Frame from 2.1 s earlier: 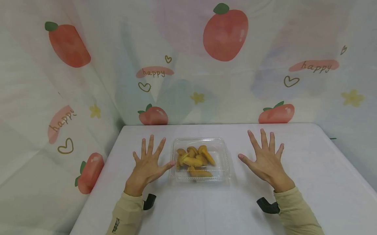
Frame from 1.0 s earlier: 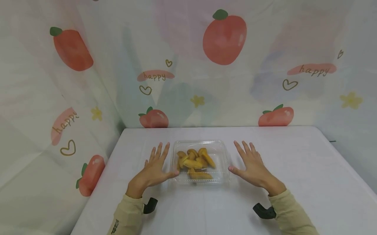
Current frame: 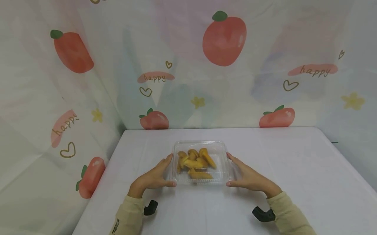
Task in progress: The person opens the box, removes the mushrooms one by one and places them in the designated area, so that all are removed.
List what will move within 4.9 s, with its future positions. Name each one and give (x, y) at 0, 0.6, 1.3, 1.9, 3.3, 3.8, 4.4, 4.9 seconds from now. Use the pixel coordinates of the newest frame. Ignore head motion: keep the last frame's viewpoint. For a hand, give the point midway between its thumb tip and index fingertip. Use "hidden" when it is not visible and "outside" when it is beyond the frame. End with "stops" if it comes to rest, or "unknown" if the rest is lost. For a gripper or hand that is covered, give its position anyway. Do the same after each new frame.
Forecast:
yellow mushroom: (207, 157) (207, 153) (206, 153) (206, 152) (204, 152) (205, 152) (206, 154) (208, 166)
yellow mushroom: (200, 175) (200, 170) (199, 169) (199, 169) (198, 169) (199, 169) (200, 172) (202, 187)

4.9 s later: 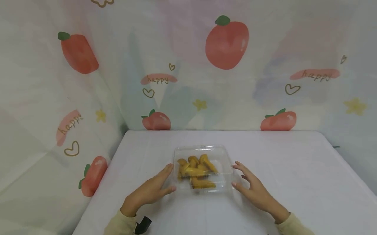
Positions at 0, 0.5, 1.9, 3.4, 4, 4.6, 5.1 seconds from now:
clear plastic clamshell box: (203, 170) (203, 173) (201, 169) (201, 162) (201, 159) (200, 163) (201, 164)
left hand: (181, 174) (179, 168) (175, 157) (179, 138) (181, 136) (181, 140) (181, 140)
right hand: (237, 173) (239, 167) (237, 155) (232, 140) (232, 138) (231, 141) (231, 142)

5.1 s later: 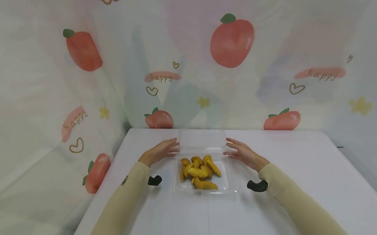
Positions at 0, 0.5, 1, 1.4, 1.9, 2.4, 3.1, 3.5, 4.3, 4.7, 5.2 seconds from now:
yellow mushroom: (211, 165) (211, 165) (211, 165) (211, 165) (211, 165) (211, 165) (210, 163) (210, 163) (214, 158) (217, 155) (219, 156)
left hand: (184, 139) (178, 144) (180, 147) (183, 152) (186, 161) (185, 165) (185, 166) unknown
right hand: (234, 141) (234, 142) (230, 150) (228, 152) (226, 154) (220, 161) (218, 167) (218, 169) (222, 160) (226, 152) (225, 154)

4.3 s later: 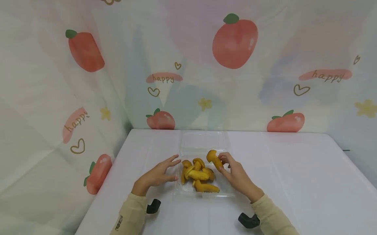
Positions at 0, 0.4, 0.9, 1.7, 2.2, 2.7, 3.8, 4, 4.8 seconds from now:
yellow mushroom: (216, 160) (218, 158) (221, 158) (237, 150) (246, 152) (246, 158) (244, 168) stops
right hand: (224, 162) (227, 154) (227, 156) (243, 149) (253, 149) (253, 155) (250, 164) stops

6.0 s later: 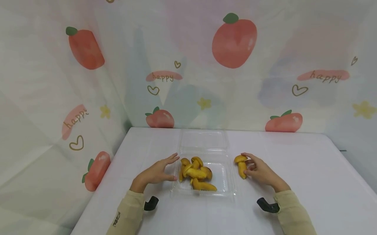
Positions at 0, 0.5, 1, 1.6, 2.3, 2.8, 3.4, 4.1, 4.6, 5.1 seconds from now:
yellow mushroom: (203, 185) (203, 185) (203, 185) (203, 185) (203, 185) (203, 185) (203, 185) (202, 186) (207, 184) (209, 178)
right hand: (248, 163) (251, 160) (251, 153) (240, 153) (220, 165) (211, 181) (207, 186) (206, 189) (210, 182) (213, 175)

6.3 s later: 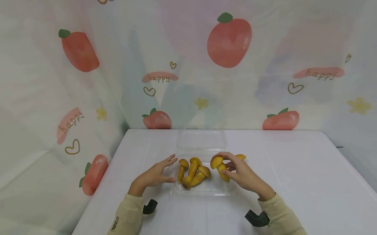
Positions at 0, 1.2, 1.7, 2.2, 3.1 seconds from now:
yellow mushroom: (221, 168) (250, 158) (256, 161) (258, 165) (255, 164)
right hand: (225, 163) (254, 153) (259, 156) stops

